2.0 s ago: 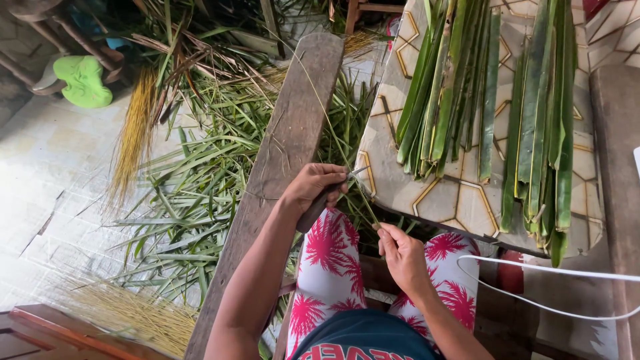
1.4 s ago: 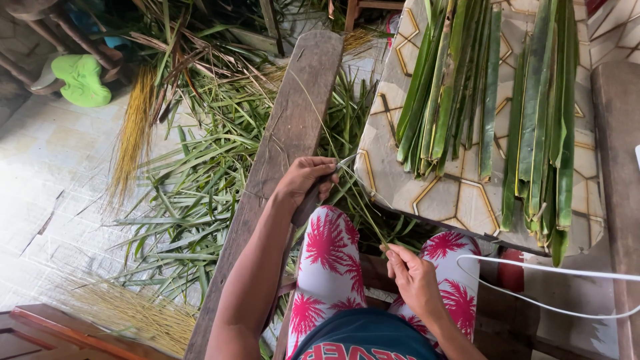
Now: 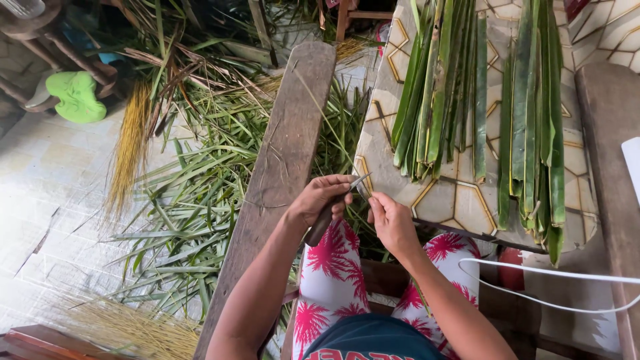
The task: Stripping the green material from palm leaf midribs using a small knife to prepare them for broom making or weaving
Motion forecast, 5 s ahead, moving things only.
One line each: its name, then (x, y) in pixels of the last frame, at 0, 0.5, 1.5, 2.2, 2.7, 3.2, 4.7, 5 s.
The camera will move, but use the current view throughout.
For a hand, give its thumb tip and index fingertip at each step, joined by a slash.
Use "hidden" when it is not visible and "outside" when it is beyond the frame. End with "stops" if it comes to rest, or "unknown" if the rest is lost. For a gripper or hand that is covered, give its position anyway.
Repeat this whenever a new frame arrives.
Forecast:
small knife with dark handle: (330, 208) (331, 207) (334, 203) (342, 199) (339, 201) (338, 202) (312, 186) (294, 177)
long thin palm leaf midrib: (344, 155) (338, 147) (338, 146) (338, 147) (339, 147) (337, 147) (329, 159) (337, 183)
left hand: (349, 186)/(354, 179) (349, 184)/(355, 176) (347, 180)/(351, 170) (353, 171)/(353, 168) (350, 175)/(352, 171) (347, 178)/(351, 169) (317, 159)/(320, 150) (290, 151)/(291, 138)
right hand: (373, 199)/(366, 198) (357, 193)/(362, 179) (356, 180)/(351, 182) (355, 180)/(348, 179) (356, 179)/(353, 179) (358, 178)/(354, 177) (383, 230)/(375, 226) (394, 250)/(385, 241)

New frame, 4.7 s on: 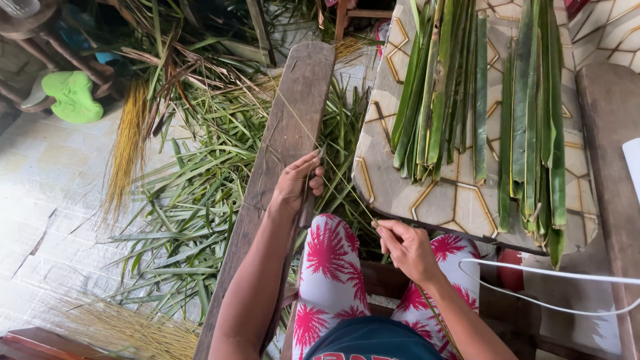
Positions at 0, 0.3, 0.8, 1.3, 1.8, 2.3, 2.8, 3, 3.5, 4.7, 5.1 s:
small knife with dark handle: (311, 187) (293, 178) (318, 195) (331, 203) (331, 202) (328, 199) (304, 187) (298, 183) (249, 166) (327, 202) (313, 192)
long thin palm leaf midrib: (328, 160) (336, 184) (347, 130) (329, 117) (314, 114) (311, 118) (295, 123) (294, 126) (285, 149) (307, 115) (301, 117)
left hand: (316, 159)/(319, 151) (289, 152)/(290, 139) (328, 164)/(330, 151) (348, 179)/(352, 169) (348, 178)/(351, 170) (344, 176)/(348, 168) (316, 158)/(320, 149) (303, 153)/(306, 144) (237, 136)/(237, 122) (348, 182)/(352, 175) (326, 166)/(330, 160)
right hand: (383, 231)/(374, 227) (394, 252)/(385, 242) (385, 210)/(377, 205) (364, 182)/(358, 178) (361, 186)/(358, 179) (362, 186)/(357, 177) (360, 191)/(353, 184) (360, 193)/(354, 186) (359, 197)/(353, 190) (361, 190)/(358, 180) (359, 192)/(358, 181)

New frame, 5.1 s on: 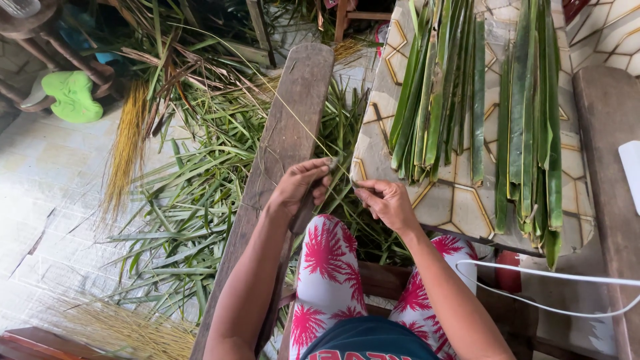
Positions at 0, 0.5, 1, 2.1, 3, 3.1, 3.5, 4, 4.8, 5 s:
small knife with dark handle: (311, 194) (265, 179) (264, 181) (319, 199) (272, 182) (304, 193) (325, 203) (317, 196) (246, 171) (270, 185)
long thin palm leaf midrib: (299, 120) (286, 145) (293, 120) (302, 118) (296, 123) (301, 120) (303, 117) (300, 121) (281, 138) (299, 123)
left hand: (324, 169)/(328, 162) (266, 147)/(269, 137) (266, 144)/(270, 135) (338, 178)/(343, 171) (275, 147)/(278, 137) (314, 165)/(318, 157) (345, 182)/(349, 175) (334, 173)/(337, 166) (235, 139)/(235, 128) (277, 148)/(282, 137)

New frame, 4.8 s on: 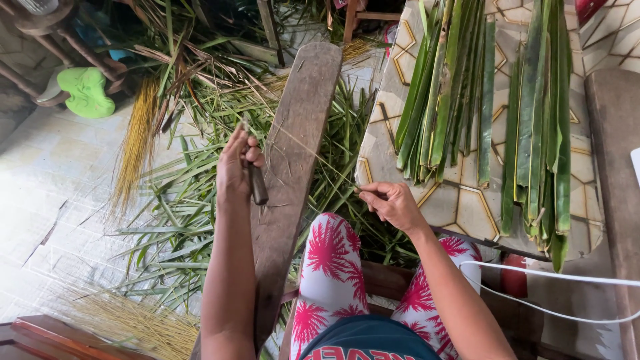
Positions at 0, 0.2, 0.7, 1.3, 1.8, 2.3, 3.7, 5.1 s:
small knife with dark handle: (253, 168) (277, 182) (323, 194) (316, 191) (332, 201) (334, 195) (299, 179) (304, 184)
long thin palm leaf midrib: (289, 135) (307, 121) (311, 120) (309, 119) (295, 108) (296, 106) (298, 130) (309, 117)
left hand: (243, 135)/(243, 125) (285, 145)/(290, 135) (335, 170)/(339, 162) (330, 166)/(333, 157) (347, 181)/(352, 174) (348, 178)/(354, 173) (308, 150)/(309, 142) (314, 156)/(316, 148)
right hand: (361, 197)/(358, 188) (363, 193)/(362, 183) (362, 192)/(362, 183) (364, 187)/(363, 187) (366, 188)/(363, 192) (363, 186)/(360, 188) (360, 190)/(356, 188) (365, 180)/(359, 185)

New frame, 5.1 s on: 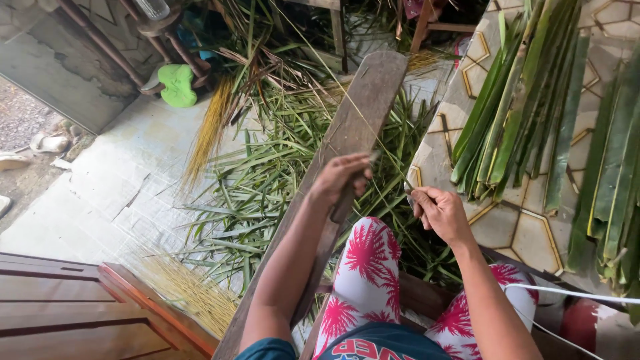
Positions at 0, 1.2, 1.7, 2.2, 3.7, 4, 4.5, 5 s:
small knife with dark handle: (352, 187) (375, 194) (351, 180) (308, 166) (364, 193) (338, 177) (342, 182) (360, 189)
long thin palm leaf midrib: (366, 123) (367, 122) (358, 140) (357, 134) (360, 125) (352, 138) (357, 136) (360, 134)
left hand: (365, 161)/(368, 154) (392, 174)/(396, 170) (361, 155)/(363, 150) (310, 138)/(312, 132) (381, 173)/(385, 165) (347, 153)/(350, 144) (354, 155)/(357, 146) (372, 167)/(377, 159)

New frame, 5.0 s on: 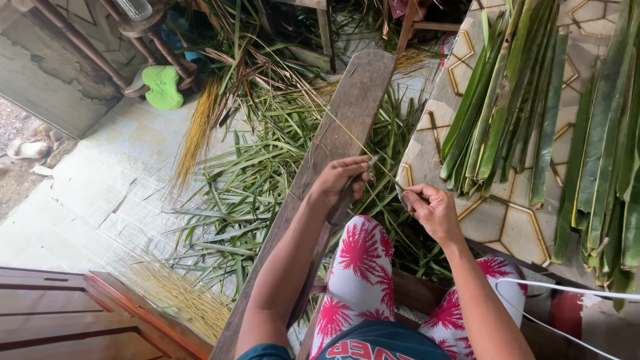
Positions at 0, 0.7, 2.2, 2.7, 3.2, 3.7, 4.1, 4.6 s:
small knife with dark handle: (350, 188) (322, 175) (379, 212) (379, 212) (334, 172) (377, 209) (349, 182) (380, 212)
long thin palm leaf midrib: (349, 133) (355, 132) (387, 109) (378, 111) (357, 127) (371, 117) (358, 121) (360, 120)
left hand: (362, 165)/(366, 157) (329, 144)/(332, 140) (396, 188)/(398, 180) (397, 190)/(401, 182) (332, 147)/(332, 137) (398, 190)/(403, 183) (354, 155)/(356, 146) (399, 189)/(403, 183)

